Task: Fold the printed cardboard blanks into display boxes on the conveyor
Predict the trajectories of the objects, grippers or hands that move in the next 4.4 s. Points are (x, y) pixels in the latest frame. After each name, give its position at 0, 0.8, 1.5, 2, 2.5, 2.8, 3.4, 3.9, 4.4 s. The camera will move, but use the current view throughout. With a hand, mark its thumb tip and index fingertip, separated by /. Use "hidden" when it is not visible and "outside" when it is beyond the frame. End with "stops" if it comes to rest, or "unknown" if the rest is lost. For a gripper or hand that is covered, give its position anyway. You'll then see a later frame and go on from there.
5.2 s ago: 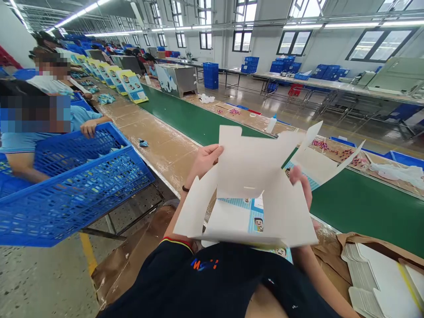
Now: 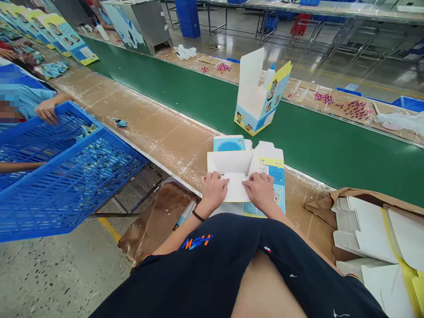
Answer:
blue and yellow cardboard display box: (232, 174) (236, 175) (236, 166) (248, 147) (389, 110) (369, 128) (343, 135) stops
blue and yellow cardboard display box: (270, 177) (270, 177) (270, 177) (270, 177) (270, 177) (270, 177) (246, 187) (247, 183) (247, 164)
left hand: (224, 184)/(228, 184) (226, 184)/(215, 166) (198, 176)/(196, 156) (203, 173)/(203, 162) (216, 179)/(215, 177) (216, 185)/(215, 183) unknown
right hand: (245, 182)/(242, 185) (247, 178)/(258, 164) unknown

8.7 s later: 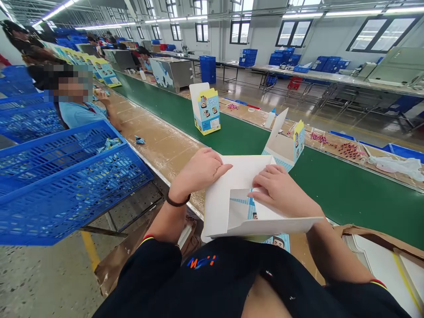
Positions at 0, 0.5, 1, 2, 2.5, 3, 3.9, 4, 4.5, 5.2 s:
blue and yellow cardboard display box: (244, 199) (241, 203) (237, 182) (239, 173) (240, 174) (240, 176) (274, 168) (280, 161) (368, 174) (353, 171)
left hand: (231, 164)/(218, 179) (228, 164)/(217, 175) (233, 177)/(226, 182) (232, 181)/(236, 177) (227, 181)/(221, 166) (225, 178)/(221, 170) (215, 176)/(220, 160) (213, 170)/(216, 159) (226, 212)/(227, 210) (222, 221)/(224, 218)
right hand: (248, 190)/(256, 192) (312, 254)/(253, 216) (246, 202)/(256, 216) (244, 179)/(243, 176) (251, 182)/(259, 167) (246, 185)/(252, 174) (273, 178)/(273, 181) (298, 172)/(298, 175) (319, 183)/(320, 183) (311, 168)/(325, 167)

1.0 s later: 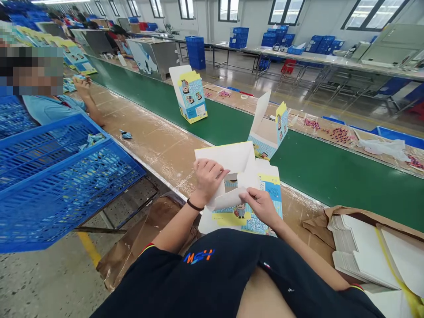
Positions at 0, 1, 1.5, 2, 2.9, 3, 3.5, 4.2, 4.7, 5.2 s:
blue and yellow cardboard display box: (229, 175) (232, 164) (234, 165) (234, 168) (267, 157) (273, 150) (358, 158) (344, 156) (326, 148) (312, 144)
left hand: (227, 169)/(220, 174) (227, 173)/(231, 169) (222, 173)/(215, 158) (220, 170)/(216, 162) (208, 169)/(212, 152) (205, 163)/(208, 151) (222, 204)/(223, 201) (219, 211)/(221, 209) (217, 214)/(220, 212) (219, 216)/(223, 215)
right hand: (240, 193)/(251, 206) (238, 170)/(237, 167) (246, 172)/(253, 157) (241, 176)/(246, 164) (268, 167)/(267, 170) (292, 160)/(291, 163) (311, 170)/(312, 169) (304, 155)/(317, 153) (286, 147)/(294, 140) (281, 145)/(285, 133)

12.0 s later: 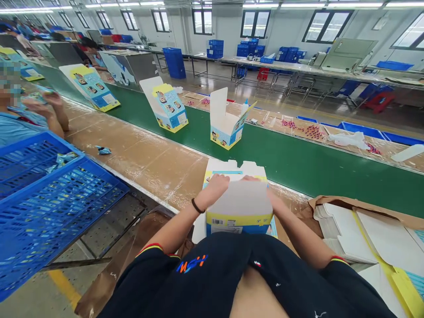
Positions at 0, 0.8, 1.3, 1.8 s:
blue and yellow cardboard display box: (238, 203) (228, 205) stops
right hand: (238, 188)/(243, 191) (250, 226)/(232, 207) (237, 212)/(233, 212) (238, 219)/(250, 190)

